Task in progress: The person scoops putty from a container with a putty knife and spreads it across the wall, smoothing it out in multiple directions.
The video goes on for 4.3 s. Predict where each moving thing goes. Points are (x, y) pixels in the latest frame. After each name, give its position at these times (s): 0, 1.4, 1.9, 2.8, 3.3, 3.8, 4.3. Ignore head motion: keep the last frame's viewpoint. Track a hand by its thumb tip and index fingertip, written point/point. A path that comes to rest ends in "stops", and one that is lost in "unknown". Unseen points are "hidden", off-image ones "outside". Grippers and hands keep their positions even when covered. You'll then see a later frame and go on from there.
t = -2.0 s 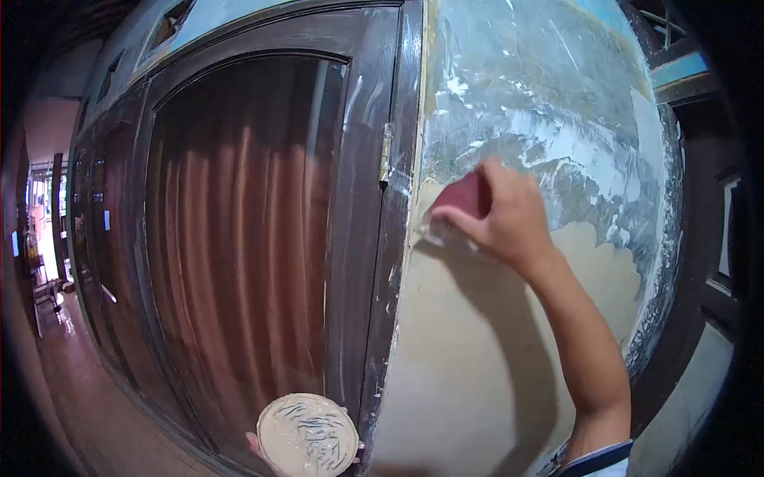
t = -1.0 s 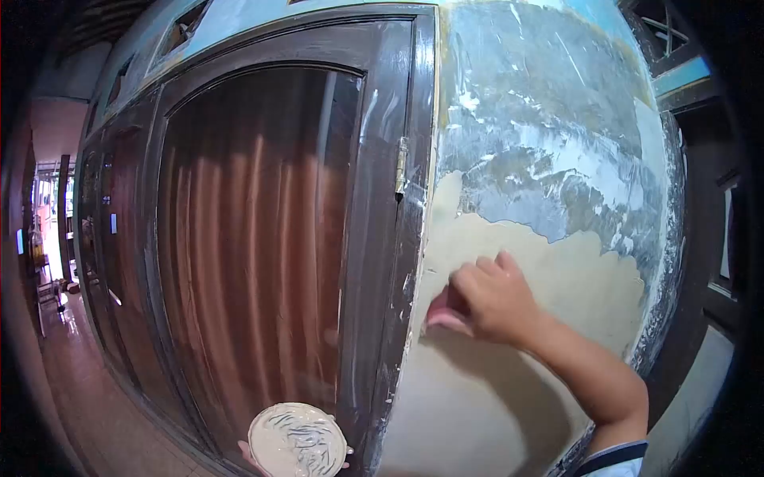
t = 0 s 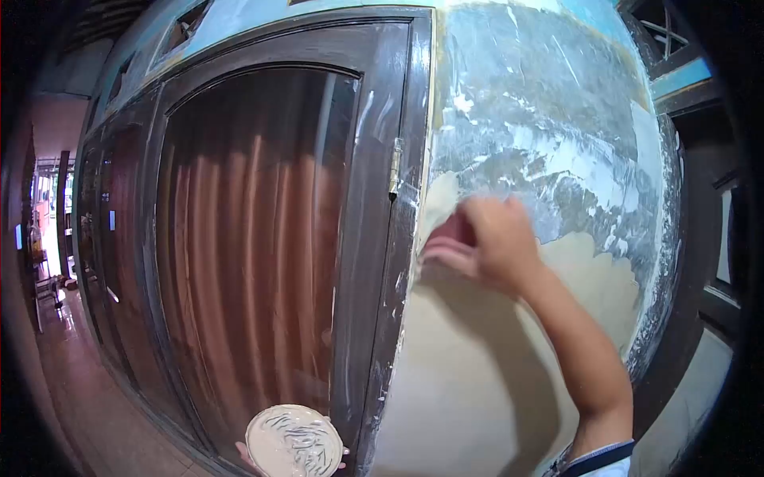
red putty knife: (446, 241) (472, 328) (476, 370) (545, 304) (497, 356) (489, 356) (476, 362)
round putty container: hidden (337, 432) (367, 436) (390, 426) (419, 409) (415, 414) (426, 422)
right hand: (432, 256)/(465, 225) (468, 335)/(491, 314) (471, 375)/(492, 356) (540, 301)/(563, 285) (504, 394)/(489, 388) (496, 400)/(483, 392) (482, 404)/(471, 394)

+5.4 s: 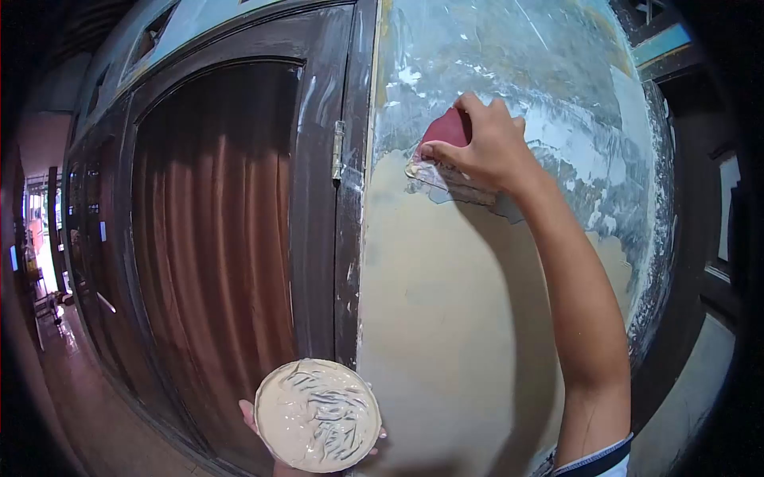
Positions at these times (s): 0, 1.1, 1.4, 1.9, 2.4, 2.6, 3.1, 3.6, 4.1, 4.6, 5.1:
red putty knife: (446, 153) (444, 145) (446, 128) (404, 176) (438, 116) (419, 189) (395, 227) (399, 226) (423, 234) (416, 329) (434, 336)
round putty container: (318, 415) (297, 409) (292, 411) (282, 413) (268, 419) (267, 420) (275, 423) (275, 425) (305, 420) (337, 402) (356, 399)
left hand: (240, 399)/(308, 368) (228, 395)/(283, 361) unknown
right hand: (425, 153)/(459, 114) (418, 146)/(457, 98) (418, 126)/(461, 85) (382, 184)/(411, 126) (415, 112)/(460, 77) (395, 201)/(429, 138) (386, 244)/(395, 182) (390, 238)/(407, 179) (413, 251)/(438, 204) (448, 342)/(429, 336) (458, 395)/(429, 384)

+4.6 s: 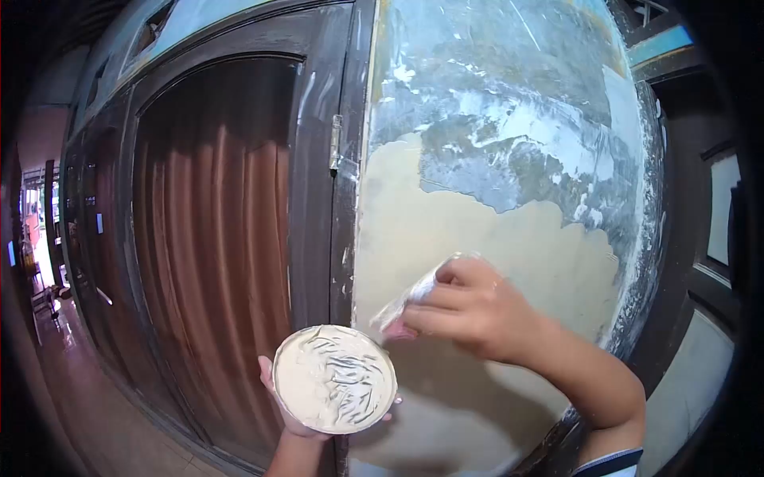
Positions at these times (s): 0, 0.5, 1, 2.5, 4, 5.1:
red putty knife: (406, 306) (423, 315) (423, 321) (468, 137) (443, 143) (470, 137)
round putty container: (333, 379) (350, 376) (358, 384) (302, 392) hidden (277, 404)
left hand: (255, 354)/(334, 329) (269, 351)/(345, 326) (275, 354)/(355, 331) (223, 373)/(278, 345) unknown
right hand: (435, 319)/(418, 312) (446, 372)/(418, 360) (440, 368)/(421, 352) (468, 116)/(474, 107) (426, 138)/(458, 116) (456, 120)/(488, 107)

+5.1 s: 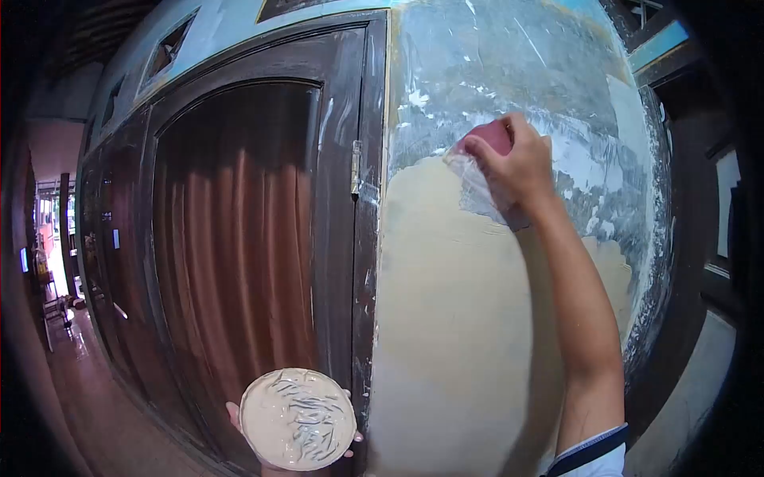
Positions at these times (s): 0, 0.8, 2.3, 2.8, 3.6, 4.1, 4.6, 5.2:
red putty knife: (483, 159) (502, 146) (484, 157) (522, 194) (557, 175) (550, 367) (570, 356) (559, 359)
round putty container: (297, 420) (293, 428) hidden (324, 433) (398, 433) (469, 409) (497, 414) (519, 414)
left hand: (223, 395)/(295, 370) (202, 421)/(252, 388) unknown
right hand: (470, 142)/(500, 127) (493, 128)/(525, 121) (472, 138)/(504, 129) (512, 182)/(538, 169) (564, 164)/(581, 153) (563, 391)/(550, 385) (576, 399)/(564, 387) (567, 392)/(558, 379)

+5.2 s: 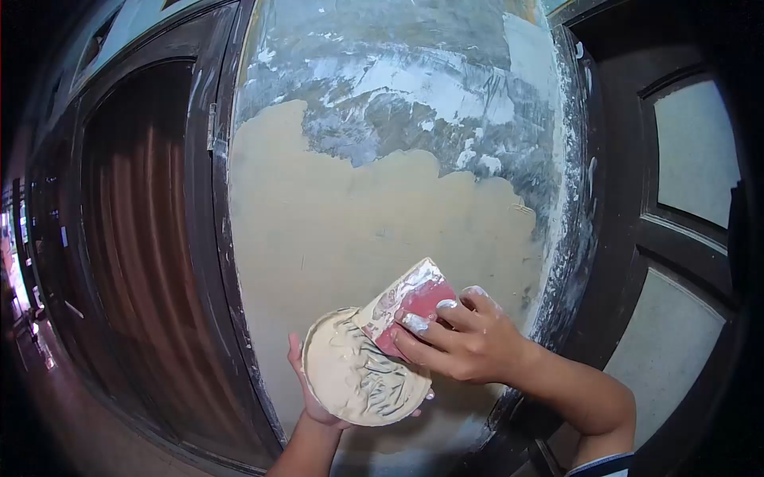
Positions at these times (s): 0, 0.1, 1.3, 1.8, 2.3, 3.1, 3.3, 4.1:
red putty knife: (406, 306) (403, 310) (343, 106) (351, 92) (333, 114) (353, 84) (313, 123) (350, 87)
round putty container: (365, 367) (370, 369) (234, 355) (224, 357) (223, 359) hidden hidden (174, 375)
left hand: (285, 331)/(354, 308) (290, 331)/(364, 312) (165, 346)/(225, 311) (156, 347)/(211, 314) (161, 345)/(210, 317) unknown
right hand: (423, 348)/(405, 331) (419, 347)/(402, 328) (319, 106)/(353, 78) (329, 92)/(366, 69) (310, 111)/(346, 81) (326, 74)/(369, 59) (293, 123)/(332, 90) (331, 73)/(379, 61)

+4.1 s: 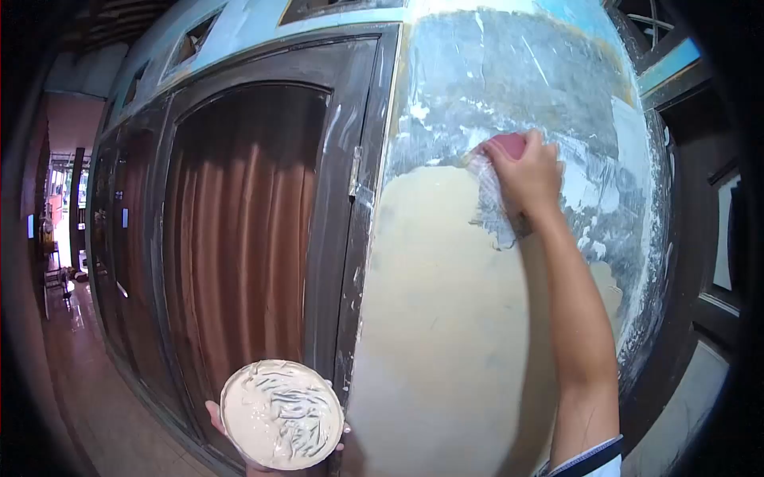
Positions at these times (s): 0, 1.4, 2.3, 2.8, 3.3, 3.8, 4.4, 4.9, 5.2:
red putty knife: (498, 163) (466, 388) (432, 410) (545, 251) (535, 227) (539, 195) (525, 192) (518, 197) (525, 178)
round putty container: (282, 415) (380, 398) (381, 401) (377, 407) (373, 399) (374, 403) (363, 405) (351, 406) (350, 406)
left hand: (219, 396)/(298, 361) (305, 365)/(389, 351) (321, 367)/(394, 360) (308, 372)/(386, 364) (295, 372)/(368, 350) (288, 382)/(364, 354) (276, 390)/(347, 355) (269, 387)/(338, 354) (269, 393)/(328, 359)
right hand: (486, 147)/(523, 142) (489, 425)/(464, 415) (466, 436)/(430, 425) (551, 243)/(560, 224) (523, 221)/(543, 195) (525, 194)/(548, 172) (508, 206)/(532, 177) (502, 204)/(526, 174) (504, 176)/(534, 159)

